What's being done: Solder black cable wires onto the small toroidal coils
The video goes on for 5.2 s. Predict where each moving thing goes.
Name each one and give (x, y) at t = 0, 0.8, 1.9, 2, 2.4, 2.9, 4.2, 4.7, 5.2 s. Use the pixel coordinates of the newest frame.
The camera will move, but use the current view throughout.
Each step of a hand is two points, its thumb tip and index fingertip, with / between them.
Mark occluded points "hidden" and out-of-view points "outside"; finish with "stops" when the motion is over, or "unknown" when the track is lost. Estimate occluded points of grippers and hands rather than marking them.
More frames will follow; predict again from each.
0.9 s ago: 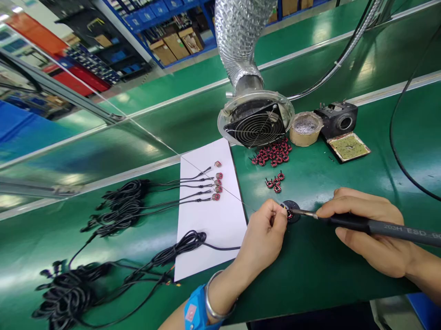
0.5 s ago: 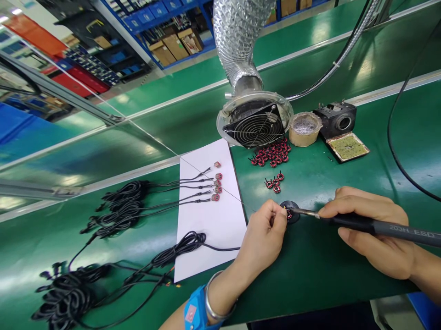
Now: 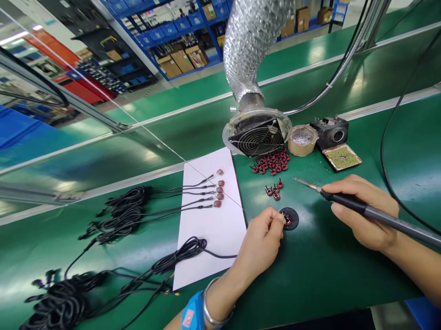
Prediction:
soldering iron: (362, 209) (312, 228) (325, 227) (324, 230) (322, 229) (320, 228) (330, 229) (303, 222) (276, 214)
bundled black cable: (185, 251) (184, 251) (179, 253) (180, 253) (180, 253) (180, 252) (177, 254) (159, 269) (73, 251)
small red toroidal coil: (288, 220) (286, 223) (301, 236) (301, 239) (303, 240) (303, 239) (312, 235) hidden hidden
thin solder wire: (185, 161) (176, 164) (164, 123) (168, 125) (169, 133) (170, 130) (161, 115) (134, 120) (87, 136)
left hand: (281, 215)/(280, 228) (283, 239)/(285, 220) (287, 239)/(296, 243) (287, 241)/(296, 246) (286, 240)/(294, 244) (288, 241)/(295, 243) (294, 245)/(298, 244) (223, 242)/(228, 225) (86, 253)/(90, 236)
right hand: (334, 201)/(325, 192) (297, 225)/(285, 221) (303, 233)/(294, 226) (304, 234)/(292, 229) (307, 241)/(291, 228) (306, 246)/(289, 227) (313, 236)/(300, 231) unknown

